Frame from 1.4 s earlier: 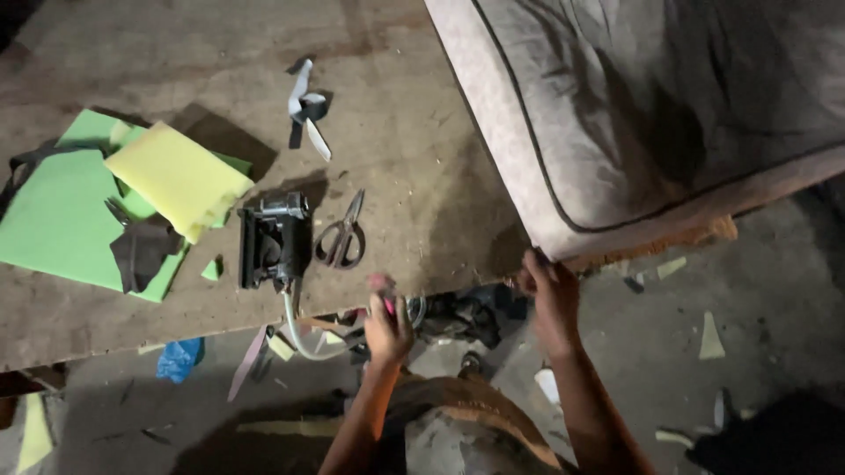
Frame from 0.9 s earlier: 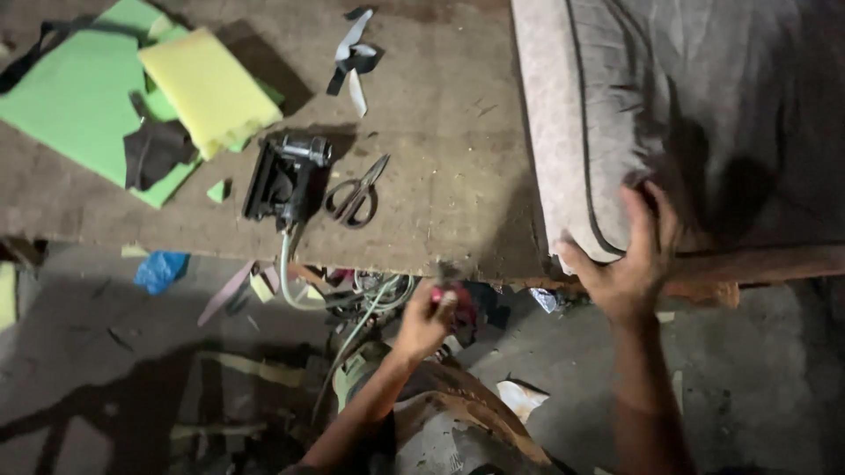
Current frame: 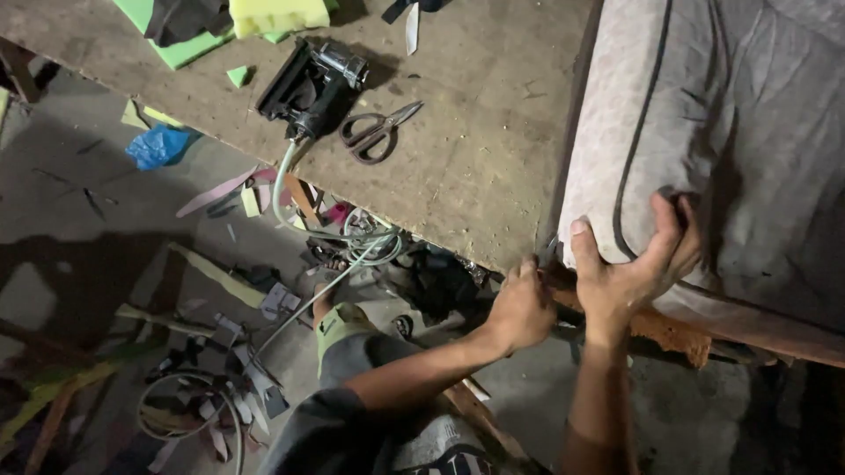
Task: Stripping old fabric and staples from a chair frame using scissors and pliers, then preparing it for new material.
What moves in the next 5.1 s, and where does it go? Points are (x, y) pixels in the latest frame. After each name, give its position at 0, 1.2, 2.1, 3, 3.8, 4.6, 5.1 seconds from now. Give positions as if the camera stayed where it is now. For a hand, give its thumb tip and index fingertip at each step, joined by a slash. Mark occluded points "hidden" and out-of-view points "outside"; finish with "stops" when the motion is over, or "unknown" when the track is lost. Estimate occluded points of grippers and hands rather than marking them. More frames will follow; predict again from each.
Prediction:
red-handled cutting pliers: (533, 268) (526, 222) (505, 244) (531, 249) (516, 284) (505, 255) (504, 261)
worn grey upholstered armchair: (713, 158) (744, 161) (701, 183) (755, 166) (701, 156) (732, 165) (717, 189)
left hand: (543, 294)/(542, 282) (521, 213)/(535, 214) (490, 252)/(506, 253) (517, 265)/(510, 270) (534, 279)/(543, 290) (516, 258)/(501, 271) (495, 275)/(487, 275)
right hand: (583, 220)/(655, 197) (562, 223)/(656, 225) (575, 203)/(641, 222) (570, 210)/(647, 231) (559, 232)/(640, 229) (606, 197)/(648, 230) (619, 191)/(663, 227)

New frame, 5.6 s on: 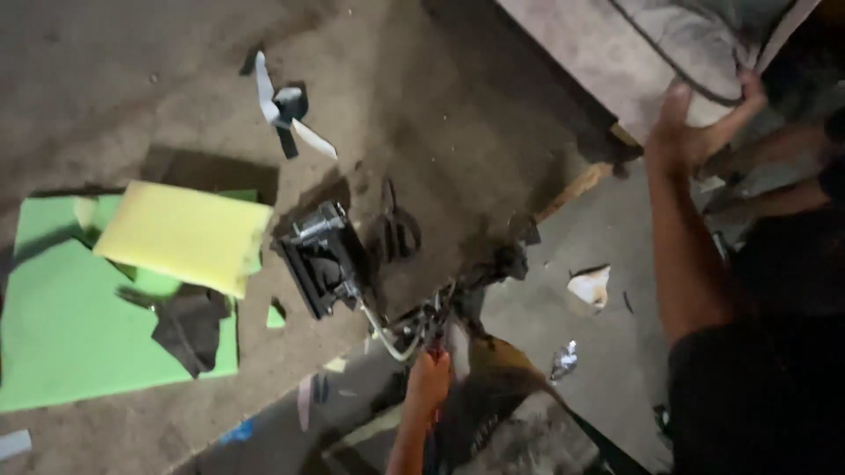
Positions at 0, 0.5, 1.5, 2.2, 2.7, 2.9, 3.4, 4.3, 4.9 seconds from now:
red-handled cutting pliers: (437, 340) (442, 371) (572, 205) (620, 182) (630, 215) (602, 198) (618, 162) (625, 162) (644, 192)
worn grey upholstered armchair: (667, 46) (678, 5) (678, 5) outside outside outside outside outside outside
left hand: (446, 355)/(444, 367) (455, 371)/(450, 359) (575, 234)/(570, 217) (630, 184)/(614, 189) (651, 187)/(651, 206) (617, 200)/(606, 207) (637, 175)/(605, 169) (653, 177)/(626, 174) (652, 167)/(665, 176)
right hand: (687, 91)/(740, 75) (635, 154)/(619, 160) (621, 169)/(613, 174) (687, 119)/(724, 60) (686, 125)/(723, 73) (687, 126)/(730, 76) stops

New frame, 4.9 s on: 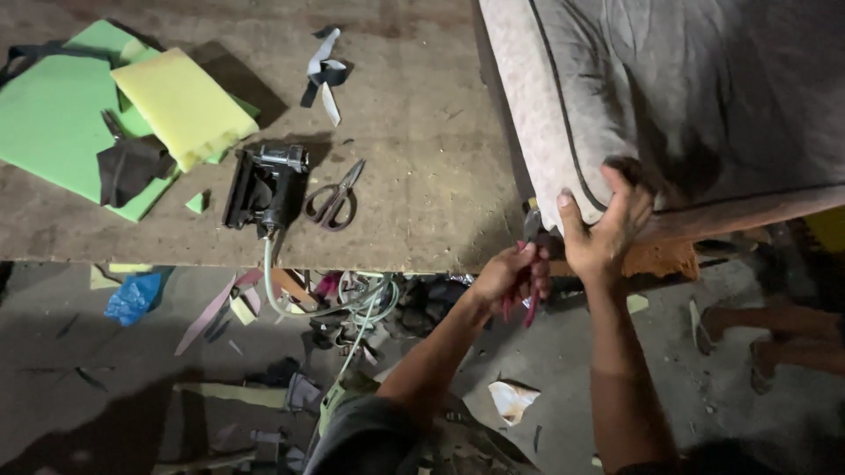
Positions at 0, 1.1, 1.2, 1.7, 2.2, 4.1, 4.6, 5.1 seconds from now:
red-handled cutting pliers: (527, 261) (525, 233) (524, 231) (519, 229) (501, 240) (500, 224) (503, 222) (491, 217)
worn grey upholstered armchair: (673, 106) (680, 107) (683, 108) (663, 106) (621, 60) (616, 16) (614, 11) (605, 24)
left hand: (541, 242)/(550, 259) (534, 233)/(531, 238) (539, 229)/(532, 230) (530, 232)/(533, 246) (517, 238)/(498, 240) (509, 221)/(500, 229) (521, 216)/(514, 229) (507, 214)/(502, 215)
right hand: (561, 199)/(606, 172) (562, 198)/(606, 172) (560, 200)/(606, 173) (588, 193)/(618, 183) (614, 203)/(627, 195) (612, 215)/(624, 208) (611, 222)/(626, 220) (612, 232)/(617, 228)

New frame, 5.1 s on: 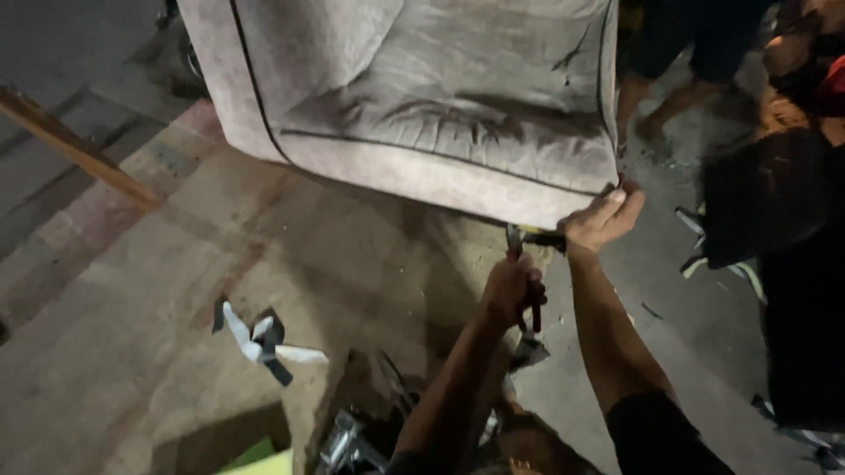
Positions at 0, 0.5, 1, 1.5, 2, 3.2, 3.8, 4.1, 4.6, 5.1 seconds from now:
red-handled cutting pliers: (524, 270) (441, 386) (523, 266) (526, 250) (508, 258) (432, 416) (437, 389) (486, 346) (455, 300) (451, 325)
worn grey upholstered armchair: (416, 92) (436, 100) (440, 90) (443, 94) (444, 94) (475, 85) stops
left hand: (530, 256)/(527, 260) (472, 407)/(479, 392) (524, 252)/(527, 252) (530, 232)/(530, 244) (514, 246)/(504, 258) (454, 423)/(459, 407) (472, 407)/(452, 386) (514, 353)/(501, 339) (477, 298)/(470, 295) (436, 387)/(415, 394)
right hand: (625, 194)/(612, 184) (627, 178)/(628, 172) (608, 203)/(620, 185) (615, 193)/(626, 190) (601, 191)/(623, 190) (602, 233)/(579, 221) (516, 199)/(505, 201) (502, 204)/(506, 212) (511, 212)/(515, 239) (600, 219)/(588, 218)

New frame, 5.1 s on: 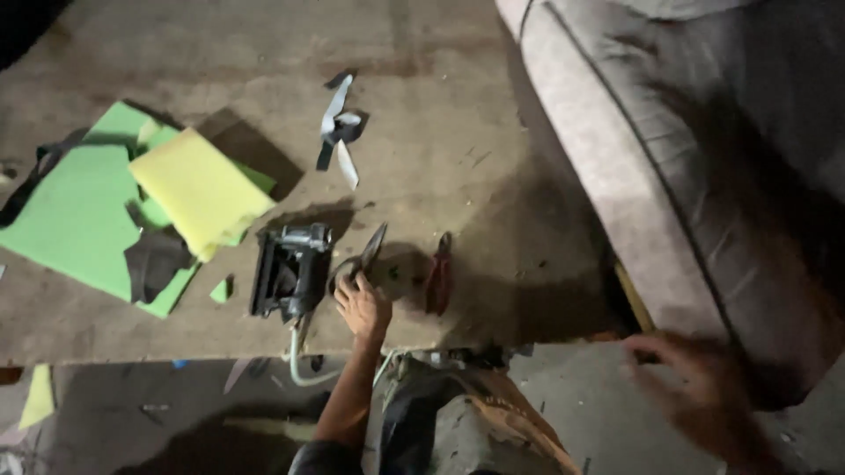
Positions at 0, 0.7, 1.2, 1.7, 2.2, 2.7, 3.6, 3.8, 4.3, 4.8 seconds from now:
metal scissors: (359, 264) (436, 321) (620, 350) (616, 335) (615, 312) (614, 304) (612, 284) (610, 279) (603, 266) (596, 282)
worn grey upholstered armchair: (706, 158) (706, 158) (713, 143) (683, 133) (691, 126) (697, 116) (701, 126) (704, 124) (711, 104) (709, 108)
left hand: (378, 293)/(362, 278) (449, 350)/(451, 334) (650, 386)/(638, 360) (650, 373)/(630, 350) (658, 336)/(632, 334) (651, 327)/(625, 318) (645, 295)/(624, 289) (635, 287)/(629, 288) (627, 277)/(627, 285) (623, 300)/(620, 309)
right hand: (624, 365)/(619, 352) (613, 228)/(597, 212) (593, 269)/(595, 246) (598, 261)/(590, 242) (590, 255)/(589, 249) (591, 247)/(595, 246) (557, 259)/(566, 252) (556, 154)/(551, 118) (567, 147)/(564, 79) (571, 146)/(565, 86)

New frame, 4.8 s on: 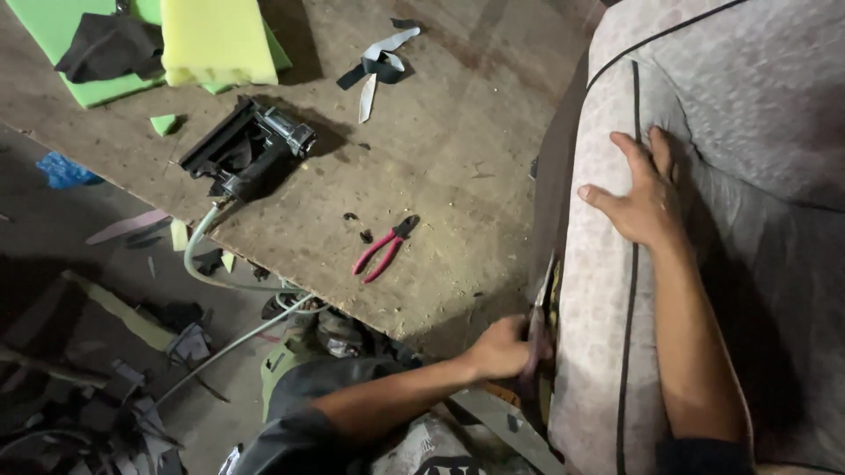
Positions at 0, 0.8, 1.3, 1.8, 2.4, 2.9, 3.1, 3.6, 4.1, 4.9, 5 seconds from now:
metal scissors: (540, 317) (551, 290) (556, 249) (559, 233) (562, 215) (565, 181) (562, 174) (569, 165) (547, 206) (551, 180) (556, 173)
worn grey upholstered armchair: (706, 231) (713, 226) (721, 207) (734, 202) (729, 183) (715, 169) (726, 160) (740, 159) (749, 158) (747, 158) (753, 151)
left hand: (547, 350)/(540, 357) (571, 318)/(551, 327) (575, 273)/(560, 285) (578, 251)/(560, 262) (581, 226)/(566, 241) (576, 195)/(569, 209) (577, 190)/(565, 203) (585, 172)/(575, 190) (561, 217)/(550, 219) (572, 198)/(564, 205) (575, 186)/(567, 196)

